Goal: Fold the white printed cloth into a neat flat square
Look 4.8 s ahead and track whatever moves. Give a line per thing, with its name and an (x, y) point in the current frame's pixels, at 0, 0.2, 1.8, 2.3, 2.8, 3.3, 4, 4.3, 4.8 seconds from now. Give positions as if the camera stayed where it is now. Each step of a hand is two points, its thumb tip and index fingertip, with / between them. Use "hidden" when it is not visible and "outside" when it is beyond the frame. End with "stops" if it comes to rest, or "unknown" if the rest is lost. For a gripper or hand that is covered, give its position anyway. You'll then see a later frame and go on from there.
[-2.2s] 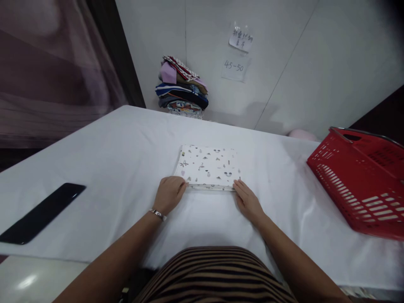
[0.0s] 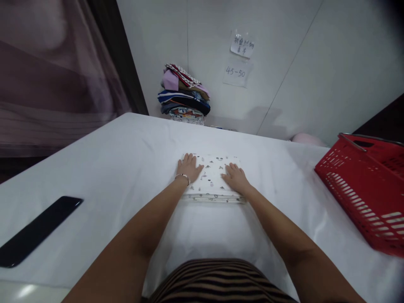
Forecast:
right hand: (223, 173)/(225, 166) (221, 163)/(225, 156) (245, 188)/(247, 182) (243, 194)/(246, 184) (235, 200)/(234, 186) (219, 207)/(214, 192) (179, 195)/(178, 193) stops

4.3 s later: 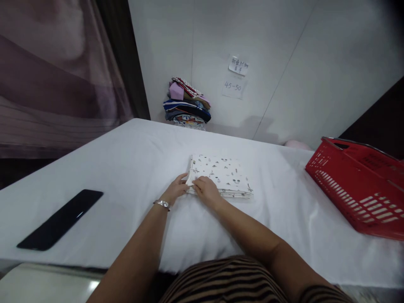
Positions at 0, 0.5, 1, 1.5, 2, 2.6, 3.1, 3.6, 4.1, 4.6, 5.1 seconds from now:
white printed cloth: (218, 175) (218, 176) (218, 175) (218, 175) (218, 176) (217, 175) (212, 179) stops
left hand: (189, 187)/(188, 174) (190, 187)/(189, 176) (190, 179)/(188, 176) (190, 183)/(187, 176) (189, 184)/(187, 176) (188, 185)/(187, 177) (187, 186)/(185, 184) (187, 186)/(186, 186) stops
right hand: (193, 186)/(190, 185) (193, 187)/(190, 186) (193, 190)/(190, 186) (200, 197)/(194, 190) (207, 201)/(200, 191) (200, 177)/(194, 177) (195, 170)/(192, 172) (193, 169)/(190, 171) (193, 169)/(191, 173) (192, 171)/(188, 174) (199, 159)/(195, 158)

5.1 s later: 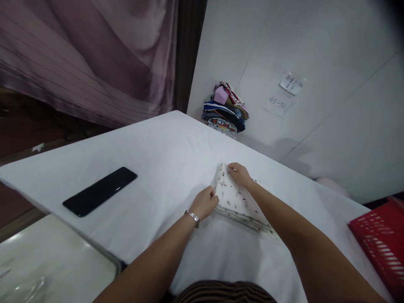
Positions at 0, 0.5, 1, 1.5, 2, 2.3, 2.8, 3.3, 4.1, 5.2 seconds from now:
left hand: (215, 198)/(214, 199) (215, 197)/(214, 199) (215, 196)/(215, 189) (215, 194)/(213, 187) (214, 191)/(210, 185) (224, 187)/(213, 182) (223, 181)/(218, 173) (256, 233)/(260, 223) (260, 227)/(260, 227) (230, 211)/(234, 208)
right hand: (230, 170)/(226, 168) (223, 171)/(220, 166) (219, 198)/(220, 185) (232, 219)/(233, 199) (283, 215)/(280, 208) (278, 215)/(274, 218) (269, 235)/(259, 222) (265, 240)/(259, 222) (261, 237)/(260, 228) (262, 235)/(257, 230)

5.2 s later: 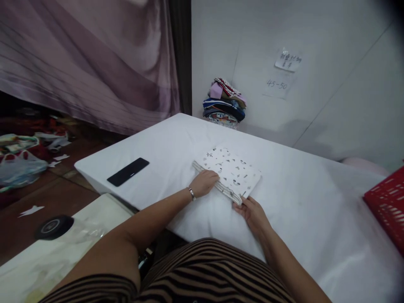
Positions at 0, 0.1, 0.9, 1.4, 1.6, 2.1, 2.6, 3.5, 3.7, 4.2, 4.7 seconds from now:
white printed cloth: (230, 173) (230, 173) (230, 171) (231, 171) (230, 171) (229, 171) (230, 172) (228, 172) (228, 172) (225, 169) (224, 164)
left hand: (215, 181)/(220, 180) (208, 174)/(213, 173) (205, 171)/(208, 172) (205, 172)/(209, 173) (212, 174)/(216, 175) (213, 178)/(215, 180) (206, 171)/(210, 172) (195, 169)/(203, 168) (204, 178)/(214, 172) (217, 184)/(228, 177) (215, 182)/(226, 175)
right hand: (241, 197)/(239, 196) (241, 197)/(239, 196) (239, 197)/(239, 196) (240, 197)/(240, 196) (240, 197)/(239, 195) (240, 196)/(240, 196) (238, 197)/(239, 196) (238, 196)/(239, 196) (238, 196)/(239, 195) (241, 192)/(238, 192) (256, 187)/(254, 183)

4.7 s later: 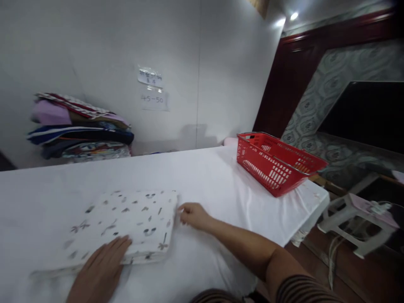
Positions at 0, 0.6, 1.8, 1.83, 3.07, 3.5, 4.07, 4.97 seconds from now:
white printed cloth: (120, 226) (149, 224) (175, 218) (175, 218) (173, 218) (170, 218) (166, 218) (174, 218)
left hand: (117, 265)/(130, 242) (126, 257)/(140, 241) (121, 213)/(120, 220) (121, 213)/(120, 220) (125, 215)/(114, 215) (123, 208)/(113, 209) (116, 207)/(105, 206) (137, 222)/(115, 217)
right hand: (179, 217)/(176, 213) (173, 199)/(176, 198) (135, 237)/(136, 233) (137, 236)/(136, 233) (139, 300)/(131, 273) outside/(126, 281) (130, 273)/(122, 272) (184, 195)/(185, 192)

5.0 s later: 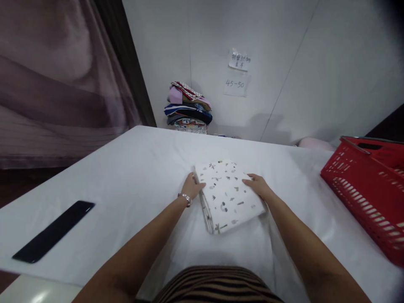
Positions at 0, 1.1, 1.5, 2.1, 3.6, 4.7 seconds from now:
white printed cloth: (229, 195) (231, 193) (231, 194) (227, 193) (222, 183) (231, 200)
left hand: (204, 183)/(193, 172) (214, 193)/(210, 194) (213, 187)/(209, 201) (215, 187)/(212, 193) (207, 187)/(203, 168) (209, 197)/(206, 199)
right hand: (243, 181)/(243, 178) (250, 190)/(252, 191) (250, 192)/(251, 192) (229, 198)/(228, 185) (239, 205)/(240, 179) (229, 162)/(226, 150)

